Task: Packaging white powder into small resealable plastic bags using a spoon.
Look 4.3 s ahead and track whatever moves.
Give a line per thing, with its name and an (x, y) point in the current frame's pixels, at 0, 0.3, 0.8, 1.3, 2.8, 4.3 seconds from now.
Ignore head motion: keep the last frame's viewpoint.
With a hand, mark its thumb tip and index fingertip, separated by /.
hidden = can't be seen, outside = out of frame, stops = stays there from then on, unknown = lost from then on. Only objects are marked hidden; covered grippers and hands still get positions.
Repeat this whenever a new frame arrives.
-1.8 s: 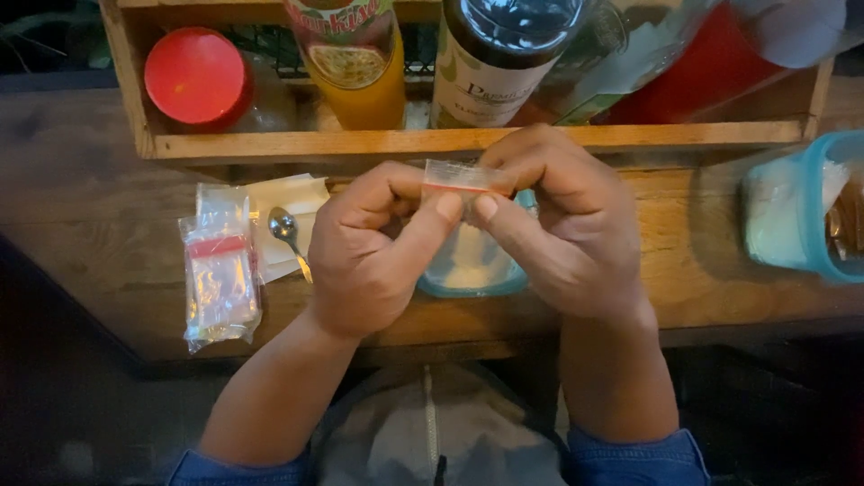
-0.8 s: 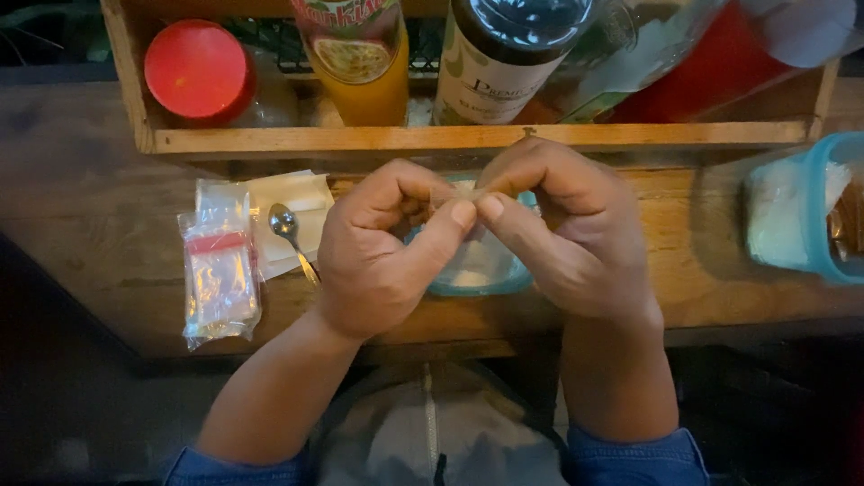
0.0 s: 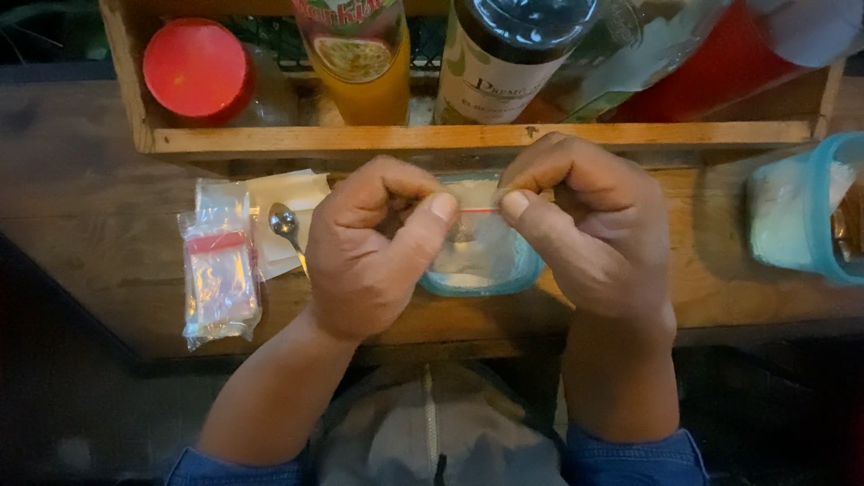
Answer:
left hand: (444, 200)/(443, 208) (470, 205)/(460, 216) (445, 196)/(446, 211) (474, 210)/(470, 217) (454, 200)/(454, 212) (475, 212)/(467, 220)
right hand: (515, 204)/(506, 207) (485, 207)/(486, 215) (507, 198)/(506, 207) (495, 207)/(495, 208) (503, 205)/(502, 214) (487, 222)/(493, 232)

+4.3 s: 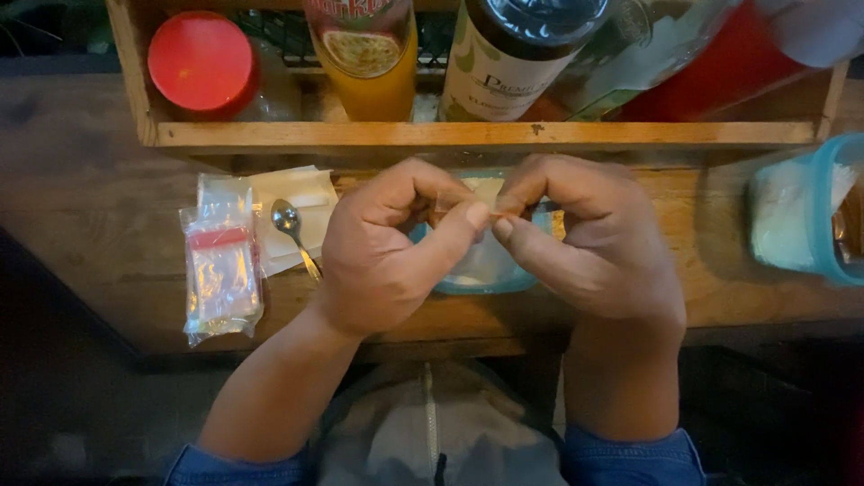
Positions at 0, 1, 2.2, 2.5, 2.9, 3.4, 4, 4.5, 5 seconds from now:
small clear zip bag with red seal: (482, 248) (497, 229) outside outside outside outside outside hidden hidden
left hand: (480, 210)/(473, 218) (465, 188)/(467, 196) (440, 201)/(455, 189) (443, 200)/(457, 193) (441, 200)/(456, 195) (444, 201)/(459, 195) (447, 201)/(462, 194) (446, 204)/(462, 197) (449, 207)/(464, 203)
right hand: (492, 220)/(498, 229) (503, 213)/(517, 209) outside outside outside outside outside (826, 195)/(845, 167) (822, 208)/(832, 188)

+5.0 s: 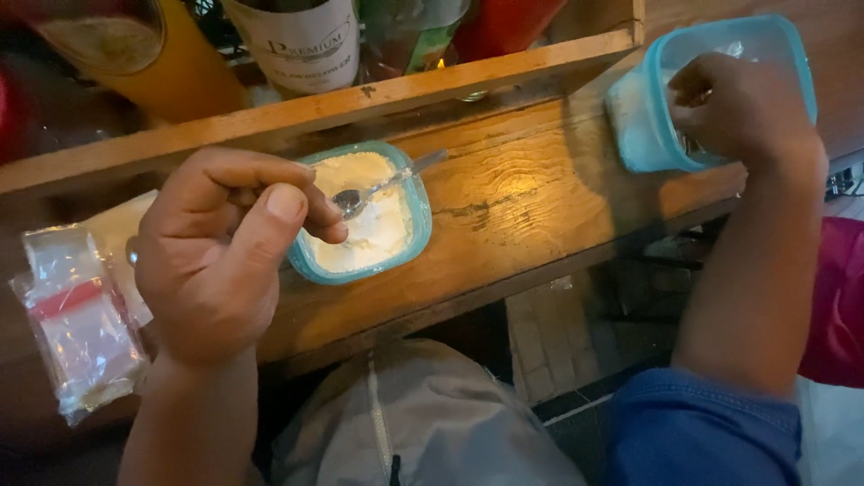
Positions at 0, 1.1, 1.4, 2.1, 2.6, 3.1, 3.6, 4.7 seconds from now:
small clear zip bag: hidden (770, 69) (730, 101) (318, 187) (331, 201) (340, 201) (333, 205) (345, 206)
left hand: (287, 190)/(307, 183) (300, 193)/(312, 190) (372, 230)/(338, 195) (352, 186)/(290, 130) (366, 204)/(315, 153) (371, 210)/(327, 164) (365, 211)/(331, 173) (328, 195)/(327, 224)
right hand: (676, 110)/(680, 89) (815, 68)/(813, 67) (776, 107)/(757, 126) (345, 179)/(357, 191) (372, 187)/(366, 186) (375, 205)/(370, 180) (374, 198)/(380, 180) (367, 207)/(369, 193)

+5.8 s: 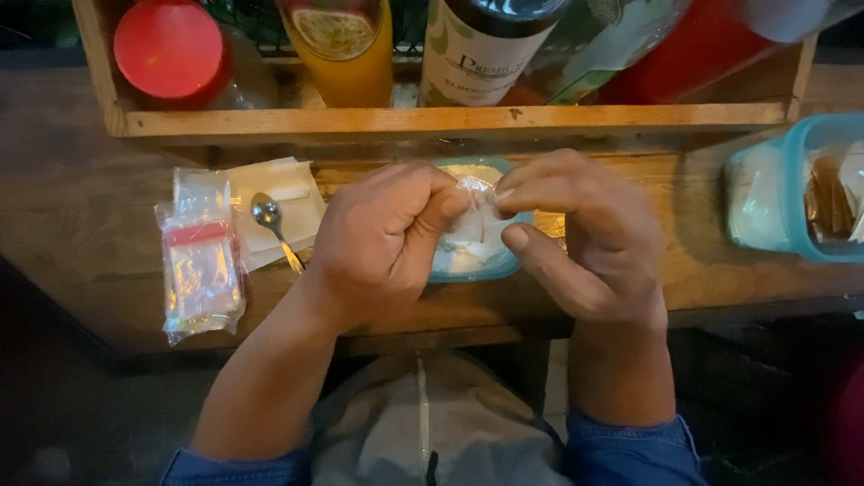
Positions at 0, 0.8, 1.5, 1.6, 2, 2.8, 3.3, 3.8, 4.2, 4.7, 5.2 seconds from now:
small clear zip bag: (470, 213) (480, 219) (479, 213) (478, 216) (477, 213) (475, 212) (477, 216) (474, 219) (477, 232) (455, 230) (454, 225)
left hand: (459, 198)/(453, 221) (465, 206)/(449, 235) (510, 218)/(487, 153) (512, 223)/(486, 156) (508, 224)/(485, 171) (479, 216)/(472, 172) (469, 207)/(469, 177) (457, 193)/(476, 173) (469, 208)/(493, 182) (503, 268)/(485, 196) (497, 249)/(483, 204)
right hand: (507, 231)/(502, 208) (512, 226)/(516, 208) (515, 213)/(524, 198) (513, 209)/(527, 197) (511, 200)/(512, 202) (511, 211)/(519, 200) (509, 215)/(513, 204) (478, 276)/(480, 220) (480, 252)/(485, 232) (492, 243)/(490, 233) (487, 238)/(487, 228)

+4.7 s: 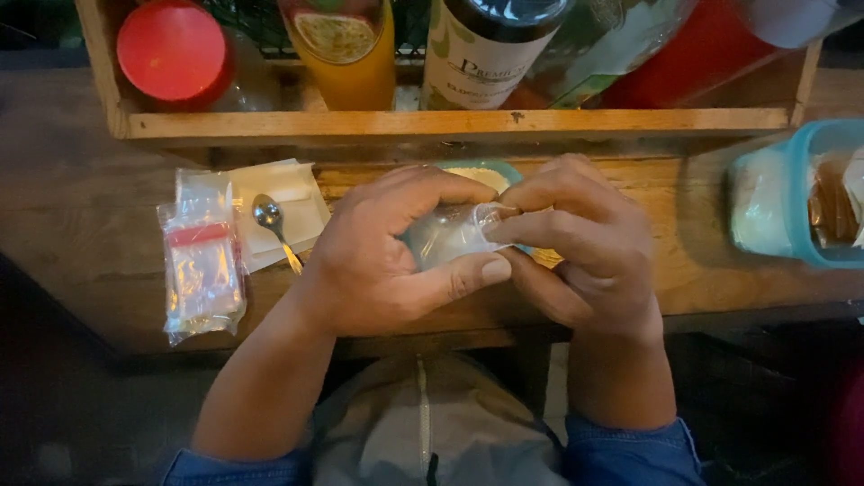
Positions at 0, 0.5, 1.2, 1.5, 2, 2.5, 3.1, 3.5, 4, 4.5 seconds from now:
small clear zip bag: (456, 232) (455, 228) (451, 224) (455, 220) (427, 191) (429, 192) (426, 186) (421, 184) (438, 193) (458, 206)
long-handled metal spoon: hidden hidden hidden hidden (508, 203) (502, 205) (494, 190) (498, 186) (563, 176) (579, 175)
left hand: (503, 271)/(487, 199) (498, 252)/(484, 207) (493, 249)/(488, 194) (489, 238)/(478, 190) (466, 211)/(454, 157) (474, 216)/(459, 161) (474, 210)/(452, 154) (471, 207)/(449, 152) (474, 214)/(458, 163) (490, 234)/(472, 182)
right hand: (493, 246)/(491, 236) (488, 241)/(488, 231) (489, 239)/(494, 232) (491, 247)/(511, 201) (580, 170)/(602, 193) (535, 200)/(563, 209) (549, 171)/(563, 194) (551, 167)/(560, 191) (655, 135)/(643, 164) (682, 140)/(676, 175)

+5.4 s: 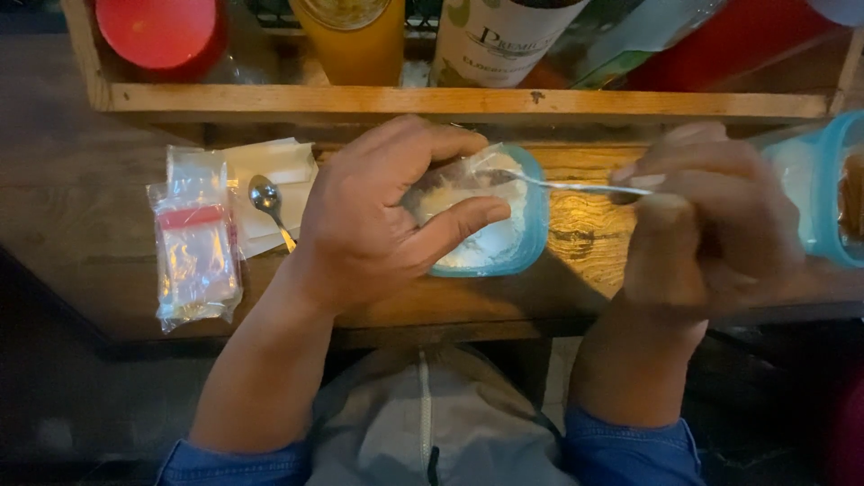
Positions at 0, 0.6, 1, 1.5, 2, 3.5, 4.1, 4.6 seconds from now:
small clear zip bag: (462, 181) (443, 167) (445, 168) (453, 171) (477, 187) (446, 165) (452, 172) (477, 188)
long-handled metal spoon: (567, 185) (535, 169) (513, 176) (586, 164) (588, 163) (519, 177) (572, 166) (620, 152)
left hand: (504, 209)/(479, 147) (492, 194)/(460, 126) (493, 198)/(465, 129) (499, 198)/(472, 140) (511, 216)/(493, 157) (496, 191)/(463, 129) (498, 196)/(471, 138) (512, 212)/(494, 156)
right hand: (657, 189)/(645, 201) (596, 140)/(596, 175) (539, 160)/(555, 182) (701, 124)/(680, 159) (715, 138)/(695, 168) (550, 150)/(564, 181) (672, 124)/(657, 161) (755, 124)/(731, 158)

